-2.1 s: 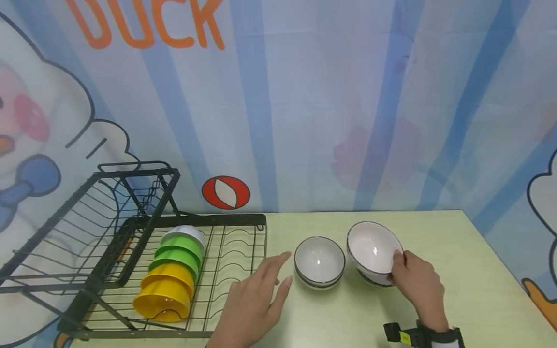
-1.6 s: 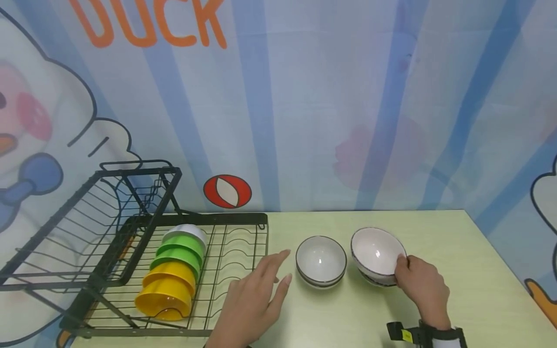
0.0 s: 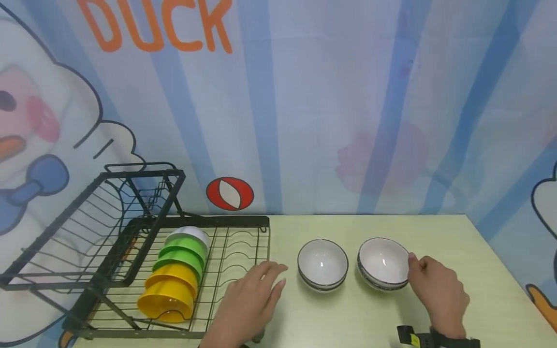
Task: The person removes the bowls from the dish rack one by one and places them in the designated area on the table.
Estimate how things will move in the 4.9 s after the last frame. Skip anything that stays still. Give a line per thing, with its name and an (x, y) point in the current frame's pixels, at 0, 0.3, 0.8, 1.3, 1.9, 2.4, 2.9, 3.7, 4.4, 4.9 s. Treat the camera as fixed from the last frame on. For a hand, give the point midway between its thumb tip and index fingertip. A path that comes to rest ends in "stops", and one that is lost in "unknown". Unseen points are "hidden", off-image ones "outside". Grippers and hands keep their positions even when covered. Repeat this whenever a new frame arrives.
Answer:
left hand: (285, 267) (265, 264) (238, 263) (213, 268) (201, 272) (198, 285) (195, 287) (191, 293) (193, 297) (192, 291)
right hand: (404, 259) (398, 257) (380, 256) (372, 258) (373, 261) stops

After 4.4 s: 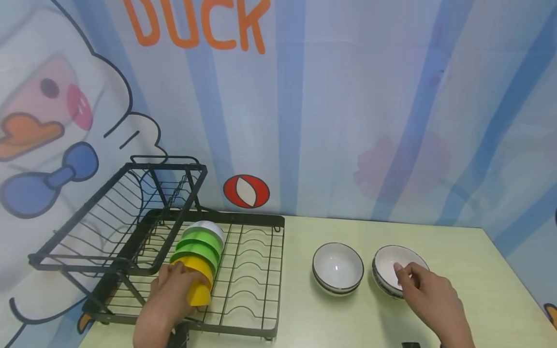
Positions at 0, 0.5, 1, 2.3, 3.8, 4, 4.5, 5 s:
yellow plastic bowl: (191, 288) (192, 286) (194, 284) (230, 282) (265, 285) (268, 282) (278, 282) (286, 285)
left hand: (208, 290) (207, 284) (208, 282) (243, 267) (267, 276) (270, 276) (278, 280) (285, 283)
right hand: (387, 268) (386, 269) (385, 269) (380, 269) (331, 290) (326, 294) (316, 292) (311, 287)

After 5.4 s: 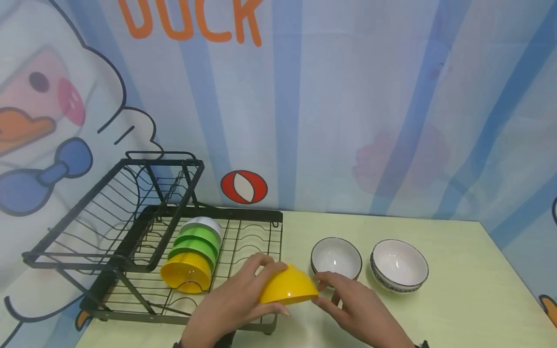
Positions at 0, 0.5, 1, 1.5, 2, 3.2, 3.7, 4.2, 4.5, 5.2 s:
yellow plastic bowl: (288, 285) (294, 287) (301, 287) (307, 295) (314, 296) (315, 312) (315, 316) stops
left hand: (287, 279) (292, 279) (296, 277) (298, 278) (293, 275) (277, 267) (273, 264) (268, 262) (262, 261) (233, 261)
right hand: (308, 280) (310, 278) (314, 274) (322, 274) (328, 275) (327, 287) (328, 293) (328, 295) (332, 295) (347, 297)

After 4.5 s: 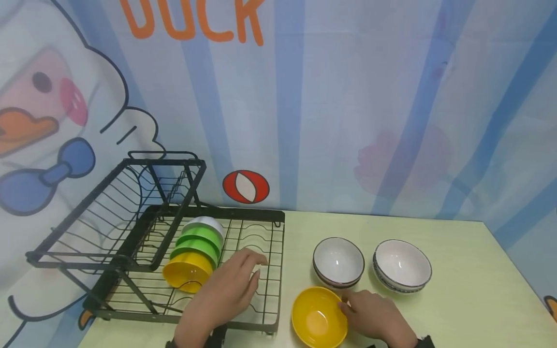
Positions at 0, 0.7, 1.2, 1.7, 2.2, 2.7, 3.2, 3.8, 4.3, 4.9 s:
left hand: (264, 261) (235, 261) (222, 266) (216, 270) (213, 268) (213, 265) (214, 264) (212, 273) (207, 272) (208, 268)
right hand: (334, 295) (349, 297) stops

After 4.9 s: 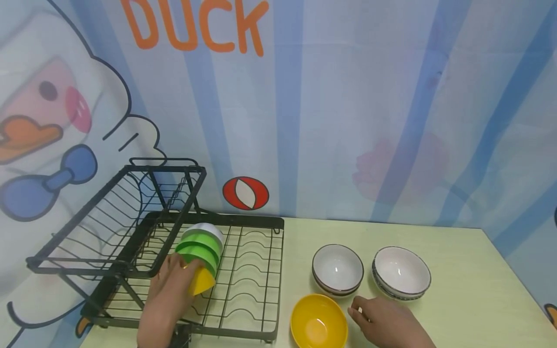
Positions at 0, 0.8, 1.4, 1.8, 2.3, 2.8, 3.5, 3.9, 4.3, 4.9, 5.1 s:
yellow plastic bowl: (196, 279) (204, 282) (229, 280) (241, 278) (267, 282) (287, 284) (317, 294) (321, 296) (322, 299) (325, 306) (325, 308)
left hand: (207, 274) (214, 276) (240, 271) (251, 268) (271, 271) (287, 274) (310, 287) (316, 290) (317, 290) (313, 289) (311, 288)
right hand: (346, 307) (346, 307) (344, 304) (340, 300) (331, 291) (328, 292) (326, 296) (332, 295) (337, 292) (342, 290) (343, 291)

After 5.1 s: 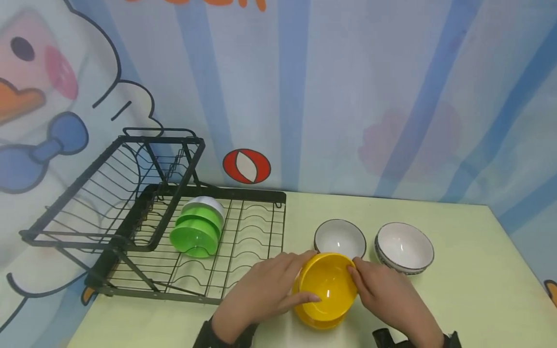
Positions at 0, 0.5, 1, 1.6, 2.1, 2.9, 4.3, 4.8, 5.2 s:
yellow plastic bowl: (327, 286) (327, 289) (325, 292) (324, 293) stops
left hand: (313, 266) (304, 262) (300, 263) (299, 263) (298, 263) (294, 260) (266, 247) (247, 242) (235, 240)
right hand: (344, 269) (344, 271) (338, 271) (336, 274) (338, 276) (336, 279) (338, 273) stops

